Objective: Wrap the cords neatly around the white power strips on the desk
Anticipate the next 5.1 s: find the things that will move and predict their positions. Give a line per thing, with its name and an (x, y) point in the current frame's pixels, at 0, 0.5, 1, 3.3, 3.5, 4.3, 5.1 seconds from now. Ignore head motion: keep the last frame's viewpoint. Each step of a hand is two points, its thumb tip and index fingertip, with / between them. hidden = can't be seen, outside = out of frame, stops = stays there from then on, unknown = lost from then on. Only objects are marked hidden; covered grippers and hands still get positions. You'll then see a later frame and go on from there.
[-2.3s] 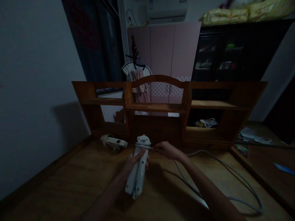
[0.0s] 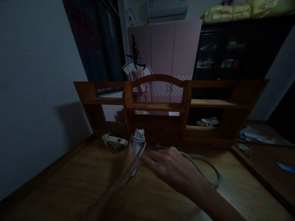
white power strip with grey cord: (137, 150) (157, 165) (157, 169) (141, 149) (140, 148) (154, 164) (157, 167)
right hand: (152, 162)/(146, 164) (162, 144)/(157, 143) (151, 156)/(149, 155) unknown

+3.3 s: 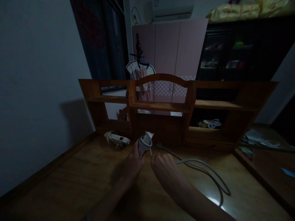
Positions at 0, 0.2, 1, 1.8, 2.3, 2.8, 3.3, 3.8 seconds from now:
white power strip with grey cord: (143, 148) (142, 148) (157, 164) (160, 166) (147, 157) (144, 154) stops
left hand: (145, 151)/(139, 140) (146, 150)/(138, 140) (157, 169)/(159, 159) (160, 174)/(158, 159) (150, 151)/(150, 151) (147, 148)/(147, 148) (147, 148)/(146, 149) (149, 148)/(143, 143)

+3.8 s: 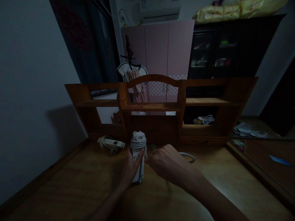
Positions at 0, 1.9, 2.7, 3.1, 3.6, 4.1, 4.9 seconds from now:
white power strip with grey cord: (138, 156) (149, 164) (140, 155) (140, 151) (141, 156) (150, 161) (157, 167)
right hand: (150, 160)/(155, 165) (155, 152)/(159, 149) (166, 145)/(168, 145) (167, 144)/(170, 145) (151, 165)/(148, 168) (160, 156)/(159, 160) (161, 150)/(158, 151)

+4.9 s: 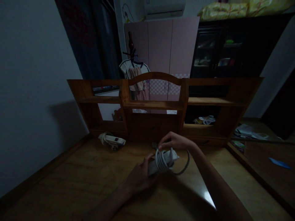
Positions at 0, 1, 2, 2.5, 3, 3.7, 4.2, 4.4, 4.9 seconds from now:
white power strip with grey cord: (158, 165) (144, 157) (146, 157) (144, 152) (132, 147) (145, 154) (144, 153) (146, 154) (148, 157)
left hand: (159, 174)/(154, 153) (149, 155)/(147, 147) (150, 158)/(150, 152) (146, 151)/(147, 150) (137, 145)/(135, 142) (149, 155)/(147, 145) (147, 153)/(146, 149) (150, 157)/(148, 149) (151, 161)/(149, 151)
right hand: (162, 148)/(159, 149) (150, 151)/(160, 151) (152, 146)/(160, 148) (154, 144)/(159, 147) (163, 136)/(164, 138) (179, 136)/(182, 137) (155, 145)/(156, 124) (147, 150)/(152, 124) (146, 150)/(149, 124)

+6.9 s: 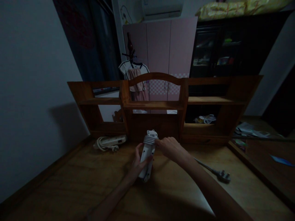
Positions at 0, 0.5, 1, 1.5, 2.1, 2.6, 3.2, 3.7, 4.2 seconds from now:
white power strip with grey cord: (148, 155) (147, 152) (138, 148) (153, 166) (160, 187) (155, 166) (145, 152) (142, 150) (146, 152)
right hand: (162, 146)/(158, 144) (168, 145)/(168, 144) (163, 143)/(163, 143) (161, 148)/(160, 149) (162, 156)/(159, 153) (162, 148)/(161, 150) (159, 148)/(158, 149) (160, 146)/(159, 148) (164, 145)/(165, 148)

